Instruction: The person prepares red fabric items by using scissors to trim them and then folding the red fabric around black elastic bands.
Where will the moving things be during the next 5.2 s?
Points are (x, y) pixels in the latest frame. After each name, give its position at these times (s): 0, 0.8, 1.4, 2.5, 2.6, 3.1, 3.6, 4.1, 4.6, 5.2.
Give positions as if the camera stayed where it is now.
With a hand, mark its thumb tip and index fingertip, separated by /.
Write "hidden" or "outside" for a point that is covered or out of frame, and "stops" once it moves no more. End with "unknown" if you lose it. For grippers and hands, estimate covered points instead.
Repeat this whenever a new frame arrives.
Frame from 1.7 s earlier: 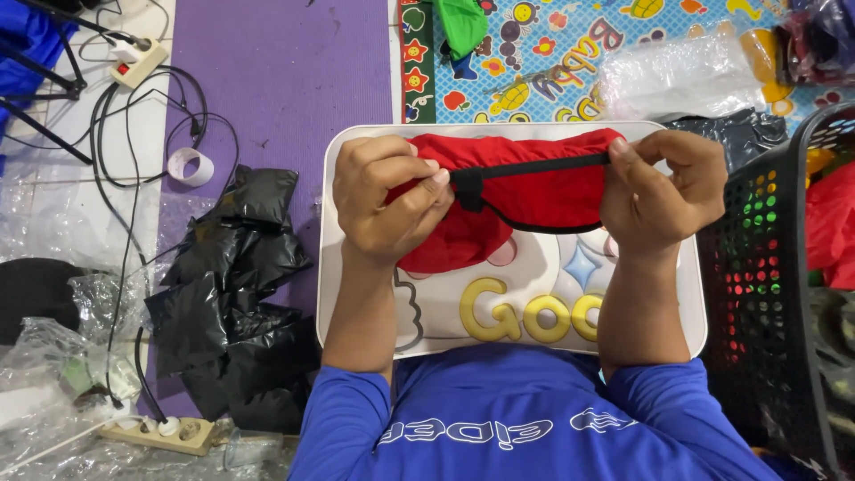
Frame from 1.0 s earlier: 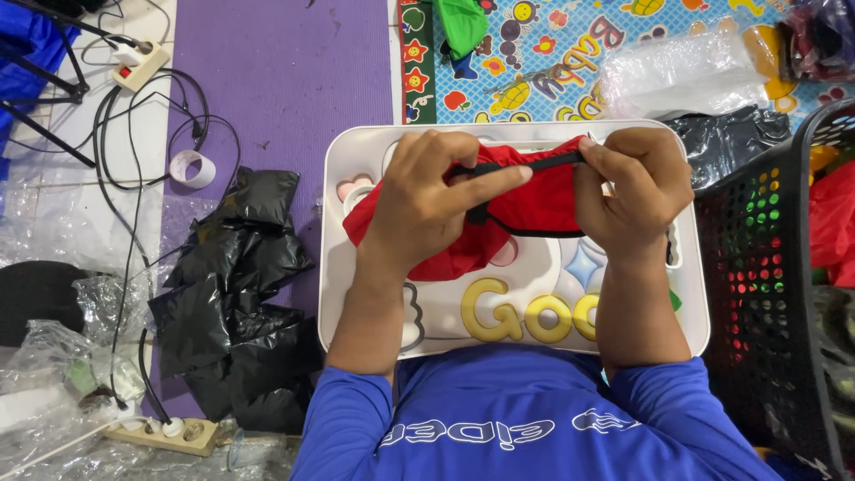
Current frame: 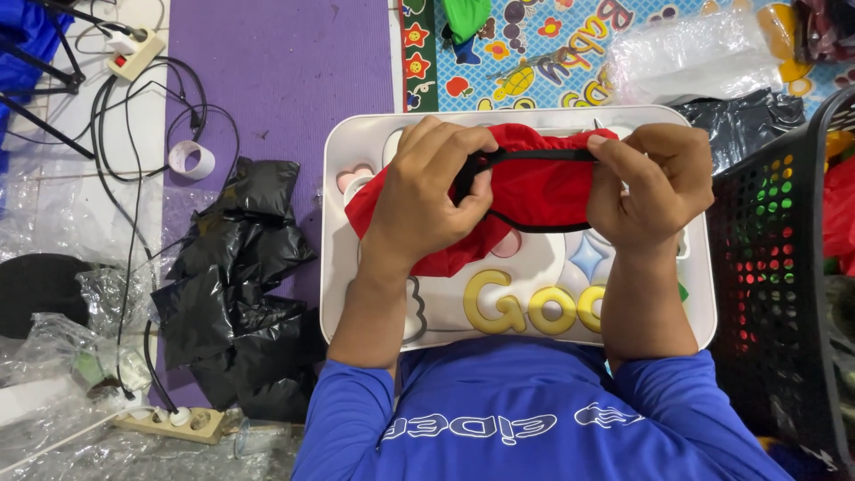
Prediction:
red fabric cover with black elastic trim: (505, 194) (488, 201) (484, 200) (491, 205) (491, 205) (486, 209) (486, 210) (493, 212) stops
left hand: (481, 176)/(491, 149) (467, 183)/(469, 168) (471, 166)/(463, 173) (475, 185)/(466, 212) (476, 188)/(464, 216) (471, 200)/(469, 208) (464, 184)/(454, 216) (492, 195)/(478, 214) (495, 195)/(480, 212) (499, 210)/(490, 218)
right hand: (605, 136)/(599, 143) (609, 128)/(613, 142) (581, 143)/(585, 158) (582, 175)/(597, 208) (580, 179)/(592, 207) (535, 195)/(559, 192) (558, 185)/(577, 207) (551, 184)/(567, 203) (547, 187)/(582, 207) (564, 189)/(565, 191)

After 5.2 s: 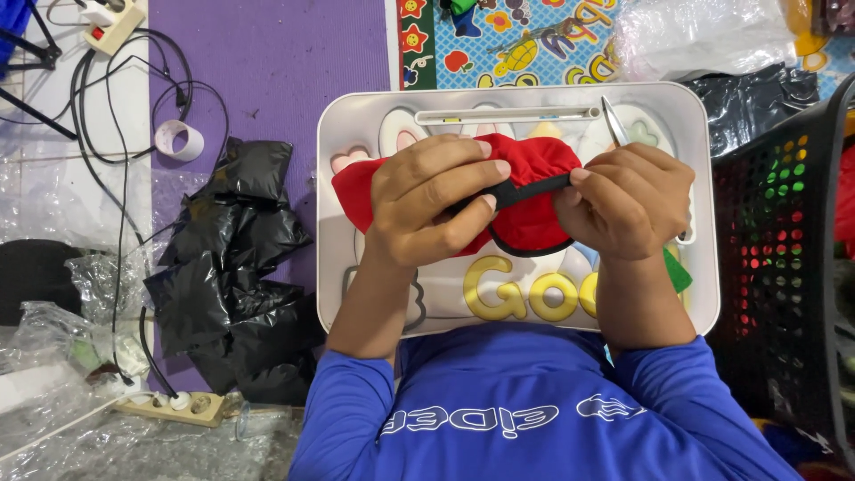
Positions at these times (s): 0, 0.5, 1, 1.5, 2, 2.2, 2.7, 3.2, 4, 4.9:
red fabric cover with black elastic trim: (505, 195) (500, 197) (493, 197) (498, 190) (508, 201) (502, 198) (496, 199) (497, 211) (492, 199) (496, 201)
left hand: (508, 196)/(498, 205) (499, 198)/(492, 206) (486, 191)/(471, 214) (521, 187)/(541, 183) (508, 159)/(523, 166) (495, 165)/(506, 167) (488, 162)/(499, 140) (495, 170)/(512, 148) (483, 162)/(466, 166) (508, 174)/(501, 165)
right hand: (578, 171)/(579, 173) (572, 165)/(568, 174) (584, 159)/(588, 187) (570, 171)/(571, 186) (567, 158)/(590, 179) (585, 139)/(599, 158) (572, 143)/(579, 133) (543, 161)/(551, 149) (599, 146)/(599, 182) (528, 161)/(551, 156)

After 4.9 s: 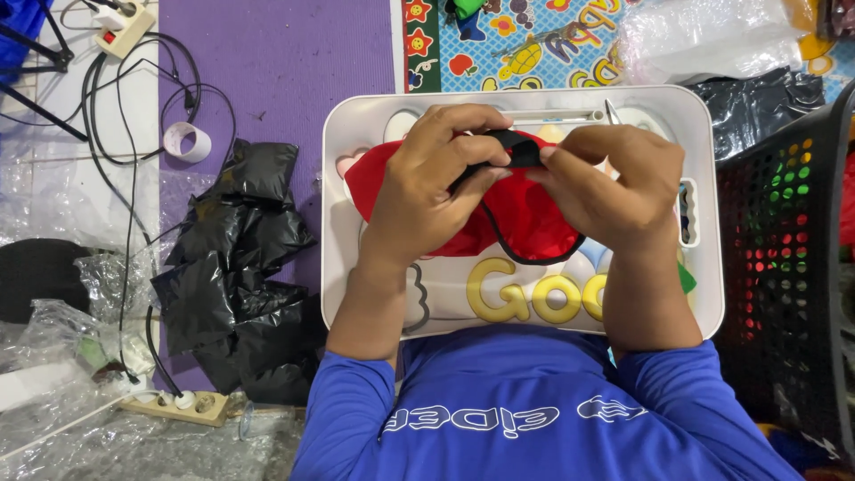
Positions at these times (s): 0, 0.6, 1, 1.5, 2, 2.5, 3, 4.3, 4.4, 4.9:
red fabric cover with black elastic trim: (497, 200) (501, 195) (514, 199) (511, 196) (508, 197) (498, 179) (479, 157) (460, 163) (461, 163) (485, 181)
left hand: (509, 173)/(502, 164) (515, 169)/(510, 124) (521, 165)/(536, 143) (518, 164)/(529, 163) (517, 168)/(532, 164) (452, 153)/(456, 155) (406, 154)/(393, 166) (505, 167)/(517, 146) (503, 169)/(516, 150) (481, 145)/(495, 156)
right hand: (528, 162)/(551, 156) (577, 142)/(595, 156) (566, 165)/(581, 156) (549, 155)/(542, 149) (528, 186)/(529, 164) (584, 156)/(601, 169) (607, 151)/(623, 166) (534, 155)/(537, 164) (530, 153)/(538, 161) (538, 144)/(537, 160)

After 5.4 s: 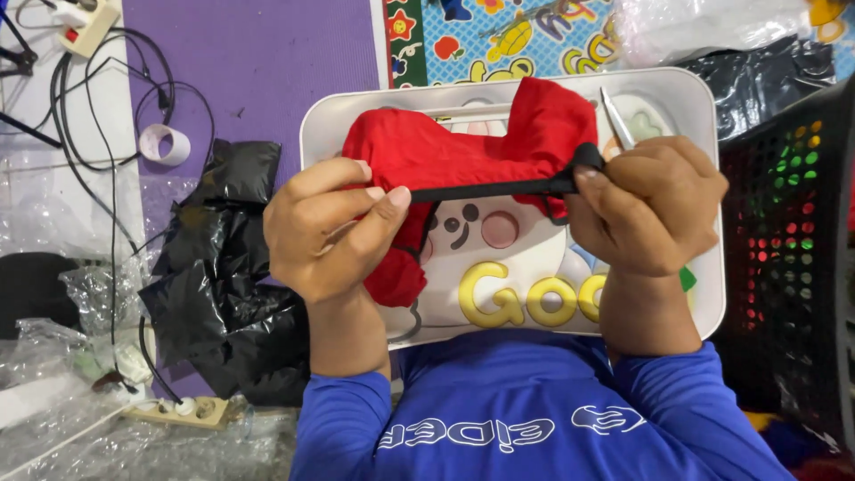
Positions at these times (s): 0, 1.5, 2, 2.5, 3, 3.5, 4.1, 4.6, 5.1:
red fabric cover with black elastic trim: (468, 163) (476, 192) (463, 194) (467, 196) (465, 195) (464, 194) (472, 172) (476, 163) (484, 179)
left hand: (404, 174)/(396, 207) (457, 188)/(443, 184) (488, 188)/(491, 173) (501, 188)/(500, 181) (482, 194)/(499, 177) (499, 182)/(503, 166) (428, 156)/(433, 160) (416, 159)/(404, 179) (393, 151)/(381, 180)
right hand: (585, 155)/(592, 186) (560, 154)/(564, 168) (523, 166)/(526, 171) (536, 170)/(529, 175) (541, 164)/(533, 174) (522, 185)/(544, 146) (559, 146)/(580, 171) (608, 146)/(608, 176) (626, 151)/(622, 180)

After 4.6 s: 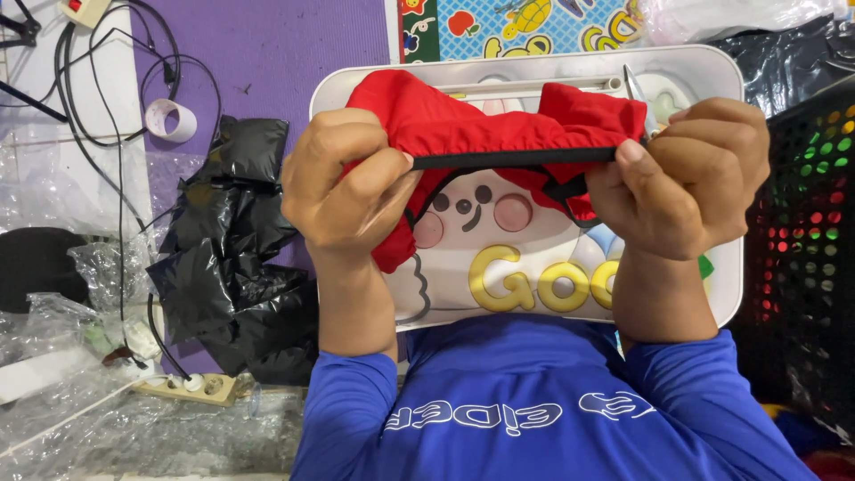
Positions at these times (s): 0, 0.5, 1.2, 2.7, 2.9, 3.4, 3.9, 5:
red fabric cover with black elastic trim: (481, 140) (490, 158) (478, 163) (494, 166) (489, 145) (490, 142) (481, 123) (458, 134)
left hand: (417, 136)/(403, 159) (392, 128)/(379, 159) (513, 144)/(512, 119) (464, 142)/(453, 155) (439, 125)/(418, 163) (508, 159)/(482, 152) (429, 107)/(454, 105) (445, 133)/(474, 142)
right hand: (626, 121)/(625, 154) (645, 127)/(640, 159) (550, 141)/(568, 143) (573, 125)/(578, 139) (603, 100)/(603, 119) (552, 111)/(555, 105) (524, 102)/(516, 89) (552, 119)/(554, 130)

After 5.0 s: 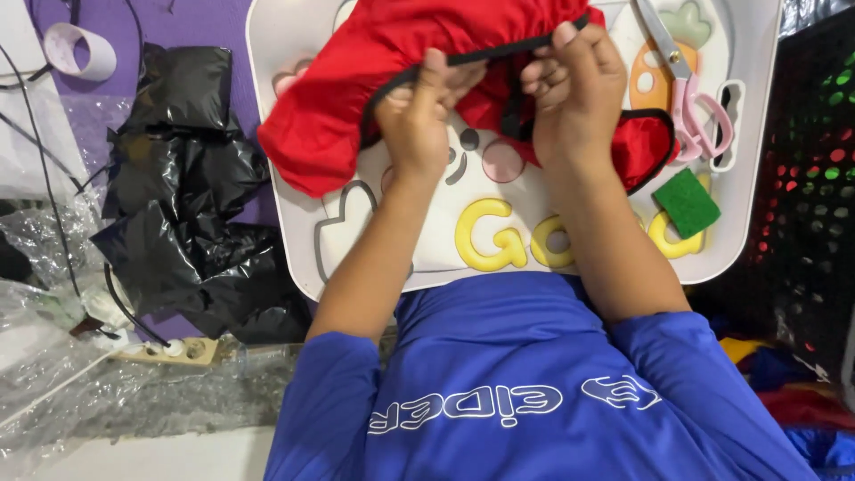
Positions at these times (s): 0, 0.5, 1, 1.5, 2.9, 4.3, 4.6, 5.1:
red fabric cover with black elastic trim: (448, 60) (443, 46) outside outside (555, 79) (547, 39) (540, 47) (527, 25)
left hand: (431, 60)/(468, 70) (491, 11)/(505, 14) outside (407, 1)/(483, 2) (460, 49)/(473, 52) (513, 39)/(499, 82) (459, 39)/(438, 85) (374, 39)/(368, 88)
right hand: (569, 34)/(571, 51) (556, 2)/(551, 3) outside outside outside outside/(638, 35) outside/(680, 42) outside/(748, 42)

